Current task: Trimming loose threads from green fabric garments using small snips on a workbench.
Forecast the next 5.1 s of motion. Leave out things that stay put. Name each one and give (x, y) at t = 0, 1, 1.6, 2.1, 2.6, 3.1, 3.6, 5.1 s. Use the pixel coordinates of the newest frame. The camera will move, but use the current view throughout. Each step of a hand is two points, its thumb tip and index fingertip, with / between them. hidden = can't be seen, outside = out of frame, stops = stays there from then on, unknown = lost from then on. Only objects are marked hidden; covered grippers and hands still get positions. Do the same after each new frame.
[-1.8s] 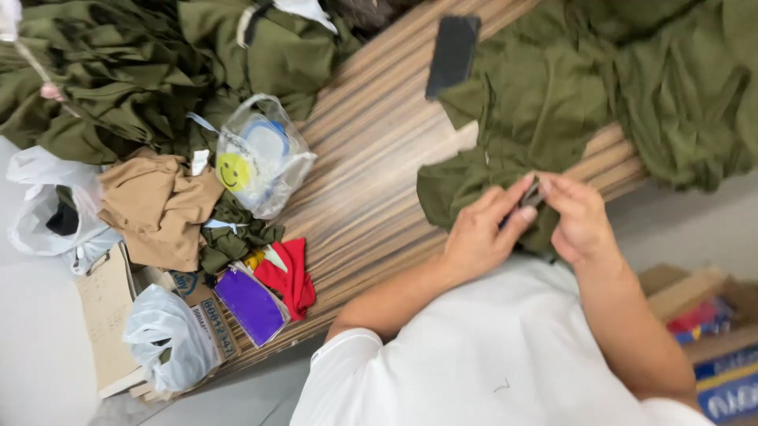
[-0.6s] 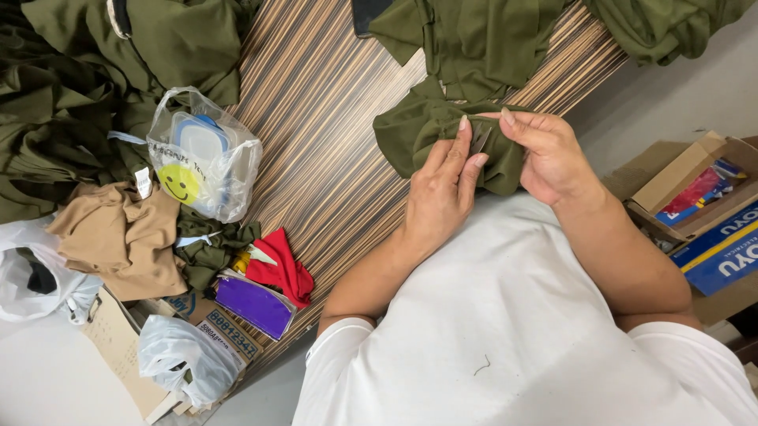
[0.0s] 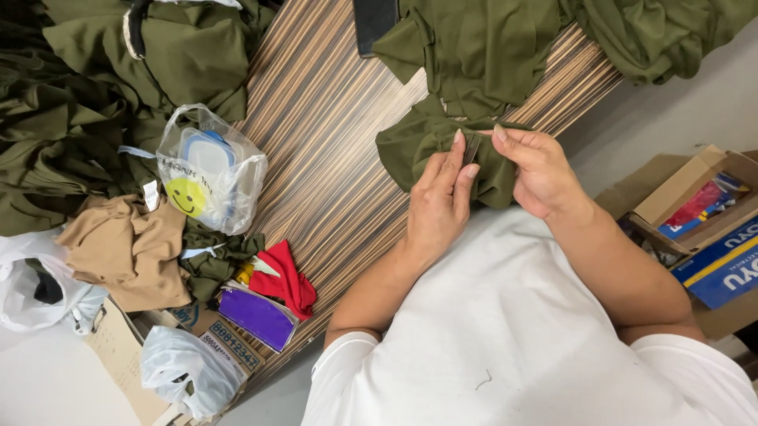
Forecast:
olive green garment piece: (441, 142) (444, 141) (454, 147) (461, 158) (471, 156) (468, 176) (463, 189) (443, 187)
small thread snips: (469, 153) (470, 151) (396, 162) (445, 126) (439, 110) (447, 130) (454, 150) (406, 163)
left hand: (470, 169)/(460, 135) (473, 165)/(461, 132) (410, 155)/(387, 119) (481, 141)/(472, 107) (471, 109)/(459, 122) (500, 156)/(489, 121) (487, 156)/(477, 164) (438, 167)/(434, 166)
right hand: (495, 130)/(476, 134) (487, 130)/(474, 141) (478, 147)/(475, 140) (479, 145)/(470, 139) (486, 154)/(476, 143) (481, 171)/(480, 126) (479, 185)/(490, 123) (514, 102)/(511, 116)

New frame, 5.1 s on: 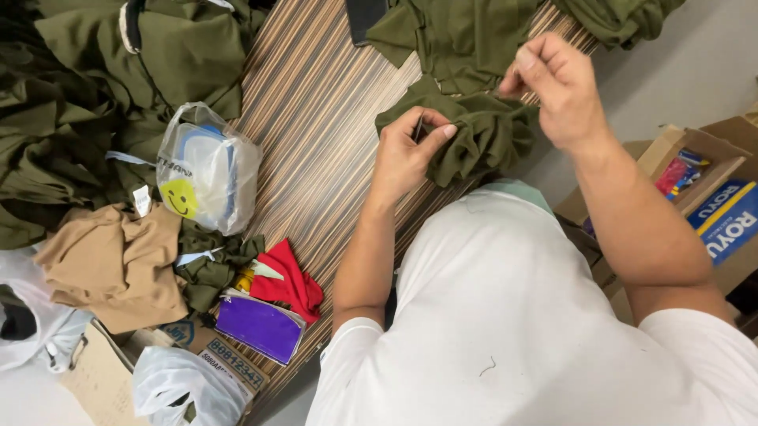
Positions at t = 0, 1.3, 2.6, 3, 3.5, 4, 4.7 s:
olive green garment piece: (467, 133) (450, 118) (517, 126) (510, 116) (500, 116) (485, 126) (462, 141)
small thread snips: (419, 129) (545, 110) (491, 58) (463, 50) (493, 75) (422, 106) hidden
left hand: (451, 128)/(446, 129) (570, 110)/(565, 122) (514, 67)/(496, 28) (485, 52)/(468, 35) (502, 83)/(482, 83) (447, 104)/(444, 96) (375, 134)/(373, 129)
right hand: (519, 54)/(516, 70) (639, 15)/(619, 39) outside outside (584, 183)/(578, 166) (476, 95)/(475, 84) (610, 38)/(615, 44)

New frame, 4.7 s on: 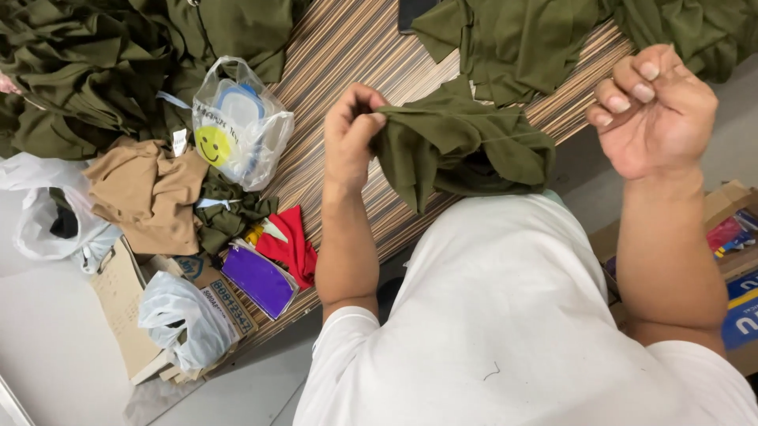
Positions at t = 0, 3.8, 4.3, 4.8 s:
olive green garment piece: (459, 144) (437, 132) (441, 123) (422, 170)
small thread snips: hidden hidden (437, 119) (366, 146)
left hand: (382, 120)/(381, 115) (390, 120)/(375, 100) (443, 125)/(445, 111) (390, 124)/(393, 120)
right hand: (646, 67)/(648, 75) (711, 261)/(695, 245) (473, 159)/(479, 147) (478, 122)/(476, 124)

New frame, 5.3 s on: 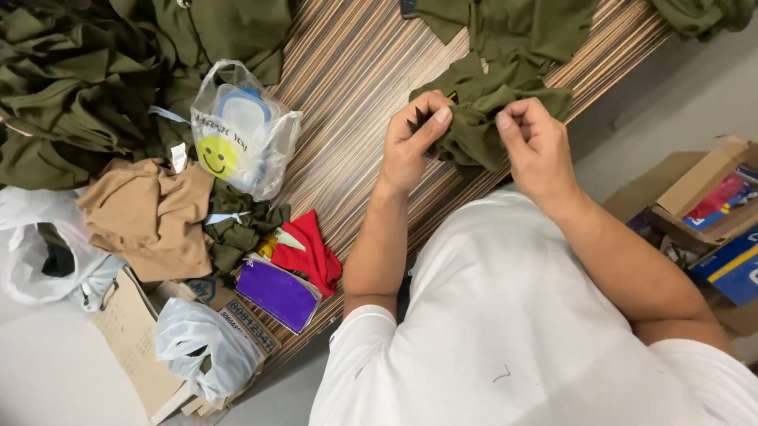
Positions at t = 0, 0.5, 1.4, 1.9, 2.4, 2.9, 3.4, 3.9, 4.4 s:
olive green garment piece: (481, 114) (483, 111) (497, 118) (510, 114) (510, 110) (508, 116) (502, 118) stops
small thread snips: (417, 121) (431, 124) (418, 118) (432, 120) (526, 139) (521, 146) (514, 144) (516, 150) (513, 144)
left hand: (448, 108)/(459, 115) (466, 122)/(473, 126) (447, 108)/(450, 116) (460, 110)/(435, 91) (525, 154)/(519, 114) (522, 160)/(515, 120) (518, 159)/(511, 120) (521, 163)/(512, 125) (516, 159)/(507, 121)
right hand: (505, 116)/(504, 123) (481, 139)/(492, 126) (544, 121)/(549, 105) (556, 105)/(543, 105) (554, 121)/(527, 116) (552, 128)/(524, 122) (546, 130)/(524, 127) (546, 129)/(522, 128) (539, 127)/(517, 126)

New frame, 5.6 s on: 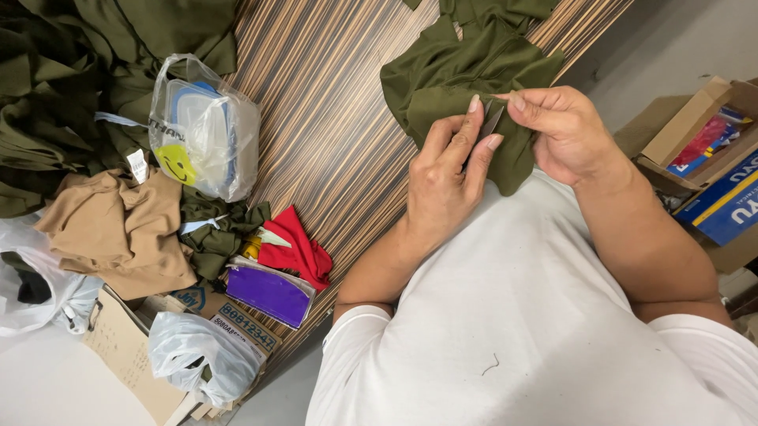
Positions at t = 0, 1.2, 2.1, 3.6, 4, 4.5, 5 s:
olive green garment piece: (468, 90) (475, 97) (470, 100) (473, 66) (473, 68) (463, 71) (475, 68)
small thread snips: (488, 123) (440, 112) (409, 85) (466, 102) (469, 98) (477, 94) (490, 103)
left hand: (495, 139)/(481, 101) (466, 104)/(462, 107) (435, 64)/(427, 108) (486, 105)/(471, 89) (492, 102)/(474, 86) (503, 101)/(487, 68) (522, 103)/(515, 93)
right hand: (515, 96)/(496, 101) (490, 116)/(474, 117) (486, 117)/(482, 115) (494, 58)/(498, 61) (488, 63)/(490, 74) (505, 34)/(499, 49) (550, 27)/(552, 30)

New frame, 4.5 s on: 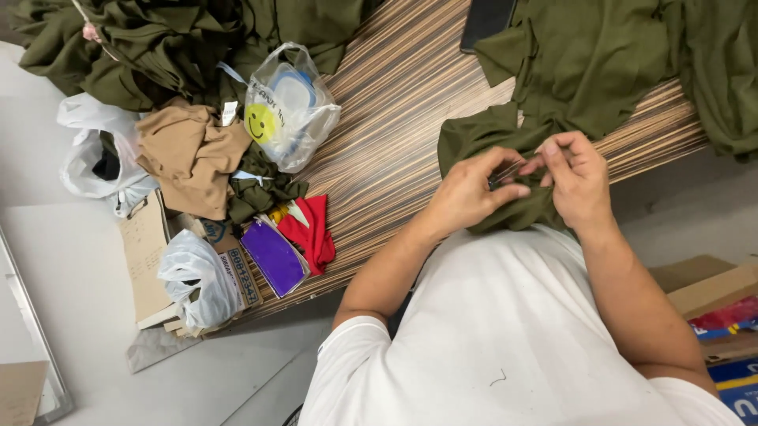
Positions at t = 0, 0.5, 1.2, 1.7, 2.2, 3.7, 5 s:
olive green garment piece: (503, 154) (510, 156) (535, 161) (539, 165) (524, 152) (528, 155) (538, 168)
small thread snips: (505, 176) (511, 188) (502, 196) (513, 198) (507, 216) (518, 171) (474, 151)
left hand: (522, 191)/(521, 160) (535, 199)/(533, 189) (533, 206)/(529, 200) (537, 209)/(537, 192) (500, 209)/(522, 191) (542, 161)/(545, 160) (502, 148)/(499, 140)
right hand: (549, 140)/(541, 149) (589, 151)/(590, 153) (528, 212)/(530, 202) (554, 198)/(550, 186) (580, 183)/(577, 174) (545, 196)/(533, 192) (584, 153)/(550, 139)

